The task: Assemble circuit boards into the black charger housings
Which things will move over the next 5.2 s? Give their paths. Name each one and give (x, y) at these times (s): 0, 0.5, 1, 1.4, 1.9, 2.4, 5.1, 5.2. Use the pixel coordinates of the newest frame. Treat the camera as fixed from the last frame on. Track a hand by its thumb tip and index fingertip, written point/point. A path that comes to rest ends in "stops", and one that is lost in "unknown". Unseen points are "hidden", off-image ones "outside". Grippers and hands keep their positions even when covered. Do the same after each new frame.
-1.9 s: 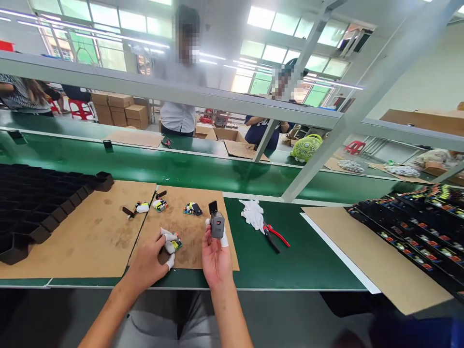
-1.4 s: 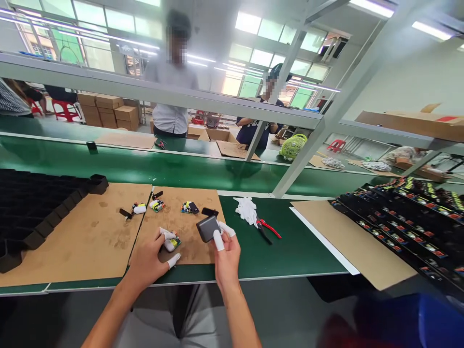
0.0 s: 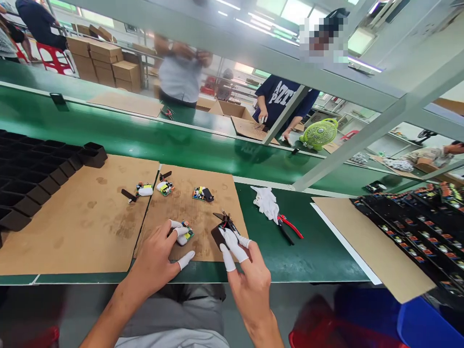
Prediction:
black charger housing with board fitted: (220, 235) (232, 237) (239, 241) (239, 251) (238, 249) (232, 226) (222, 220) (222, 220)
left hand: (187, 247)/(188, 235) (188, 247)/(187, 238) (187, 247)/(187, 237) (187, 247)/(186, 237) (187, 248)/(187, 236) (187, 248)/(187, 237) (195, 163)/(192, 159) (159, 174)/(159, 194)
right hand: (227, 252)/(221, 234) (239, 243)/(234, 228) (245, 249)/(239, 237) (243, 251)/(235, 242) (242, 250)/(233, 242) (232, 226)/(230, 220) (233, 192)/(237, 189) (218, 192)/(224, 200)

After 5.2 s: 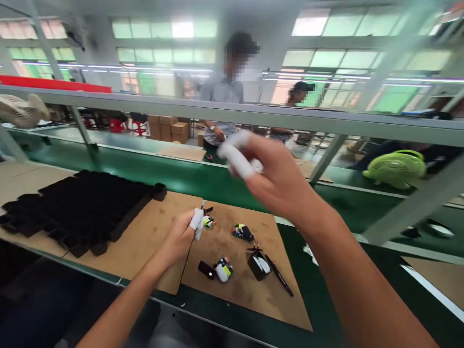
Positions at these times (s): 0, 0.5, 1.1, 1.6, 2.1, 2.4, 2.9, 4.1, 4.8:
black charger housing with board fitted: (259, 265) (259, 265) (259, 265) (259, 265) (250, 264) (250, 264) (250, 277) (239, 310) (245, 327)
black charger housing shell: (160, 192) (160, 192) (168, 195) (173, 208) (173, 207) (173, 208) (172, 208) (180, 212) (180, 212)
left hand: (203, 211)/(200, 228) (176, 227)/(171, 226) (175, 199)/(171, 193) (177, 210)/(173, 204) (177, 212)/(172, 202) (177, 212)/(171, 202) (177, 212)/(171, 203) (233, 316)/(242, 277) (240, 332)/(246, 290)
right hand: (250, 230)/(257, 240) (259, 231)/(276, 251) (274, 231)/(277, 248) (203, 251)/(208, 253) (257, 278)/(250, 262) (258, 276)/(251, 259) (260, 307)/(248, 286) (247, 291)/(238, 265) (248, 303)/(240, 275)

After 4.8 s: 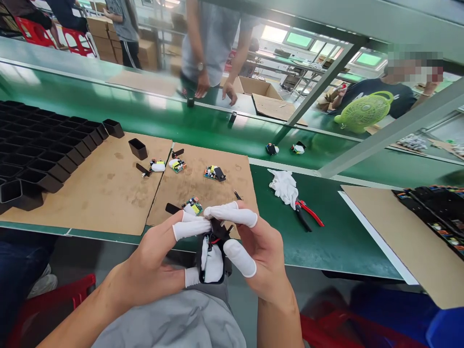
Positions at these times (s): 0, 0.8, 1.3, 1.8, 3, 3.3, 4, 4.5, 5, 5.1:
black charger housing with board fitted: (212, 261) (203, 260) (204, 263) (204, 259) (211, 230) (209, 223) (219, 214) (218, 215) (227, 214) (222, 215)
left hand: (209, 262)/(217, 228) (207, 276)/(208, 229) (203, 273)/(211, 234) (201, 264)/(206, 230) (214, 246)/(204, 210) (210, 238)/(196, 204) (168, 206)/(160, 197) stops
right hand: (219, 241)/(211, 213) (209, 237)/(204, 210) (213, 244)/(205, 215) (216, 244)/(218, 211) (212, 235)/(203, 229) (223, 227)/(216, 221) (226, 225)/(221, 208) (228, 225)/(219, 211) (233, 226)/(225, 214) (231, 225)/(223, 213)

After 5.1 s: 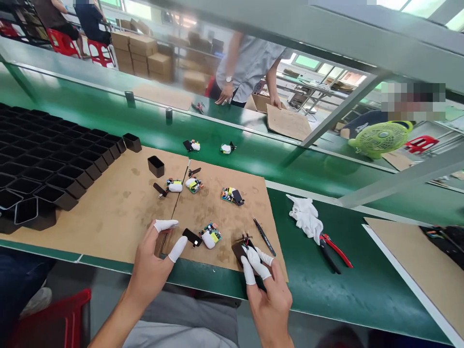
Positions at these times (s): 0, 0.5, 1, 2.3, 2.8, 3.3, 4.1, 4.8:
black charger housing with board fitted: (242, 252) (249, 248) (258, 245) stops
black charger housing shell: (157, 166) (157, 166) (159, 162) (162, 155) (233, 146) (251, 161) (238, 159) (240, 153)
green circuit board with white pad and black plug cap: (192, 146) (192, 146) (192, 146) (164, 101) hidden hidden (315, 39) hidden
left hand: (181, 234)/(175, 225) (181, 234)/(175, 225) (168, 160)/(160, 155) (171, 164)/(164, 151) (238, 164)/(236, 129) (250, 178)/(254, 144) (228, 173)/(255, 142) (239, 167)/(257, 138)
right hand: (253, 265)/(246, 252) (257, 261)/(250, 252) (248, 225)/(251, 211) (178, 121)/(188, 124) (344, 164)/(318, 123) (344, 184)/(309, 117) (257, 179)/(265, 136) (279, 171)/(291, 109)

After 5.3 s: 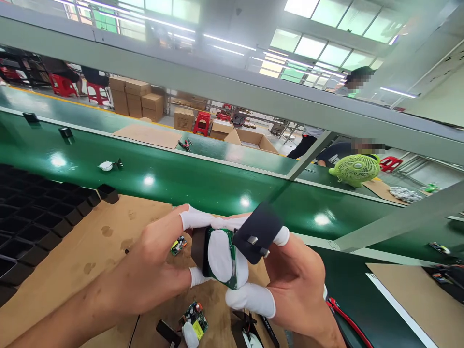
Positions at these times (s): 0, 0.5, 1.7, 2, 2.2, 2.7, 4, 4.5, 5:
black charger housing shell: (202, 250) (201, 249) (201, 246) (201, 246) (201, 245) (202, 245) (199, 243) (168, 326) outside
green circuit board with white pad and black plug cap: (223, 256) (219, 255) (219, 252) (218, 250) (218, 250) (222, 247) (216, 245) (190, 338) outside
left hand: (207, 261)/(228, 223) (200, 258)/(223, 225) (202, 256)/(220, 228) (201, 254)/(223, 226) (209, 258)/(223, 223) stops
right hand: (210, 313)/(224, 237) (205, 301)/(218, 239) (209, 296)/(223, 237) (207, 291)/(217, 231) (202, 290)/(212, 234) (218, 291)/(235, 221) (221, 281)/(232, 224) unknown

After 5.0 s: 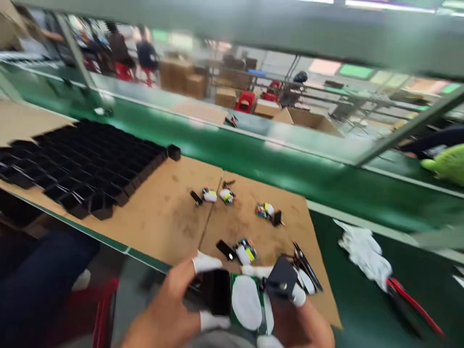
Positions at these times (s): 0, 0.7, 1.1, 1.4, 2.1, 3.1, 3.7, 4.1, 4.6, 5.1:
black charger housing shell: (216, 292) (221, 303) (221, 302) (224, 301) (234, 310) (235, 316) (234, 311) (237, 309) (236, 303) (236, 301)
green circuit board with white pad and black plug cap: (249, 303) (241, 310) (241, 309) (243, 308) (237, 311) (238, 318) (236, 312) (241, 311) (238, 305) (238, 304)
left hand: (226, 322)/(222, 269) (226, 314)/(232, 273) (227, 310)/(234, 274) (235, 316)/(241, 277) (245, 339)/(236, 281) (235, 321)/(240, 281) (231, 320)/(236, 280) (228, 312)/(241, 279) (233, 311)/(239, 274) (235, 311)/(239, 273)
right hand: outside/(260, 273) outside/(249, 282) outside/(254, 281) outside/(251, 283) (227, 338)/(234, 279) (247, 301)/(232, 271) (226, 342)/(239, 283) (249, 298)/(237, 274) (245, 291)/(236, 274) (246, 289)/(238, 270)

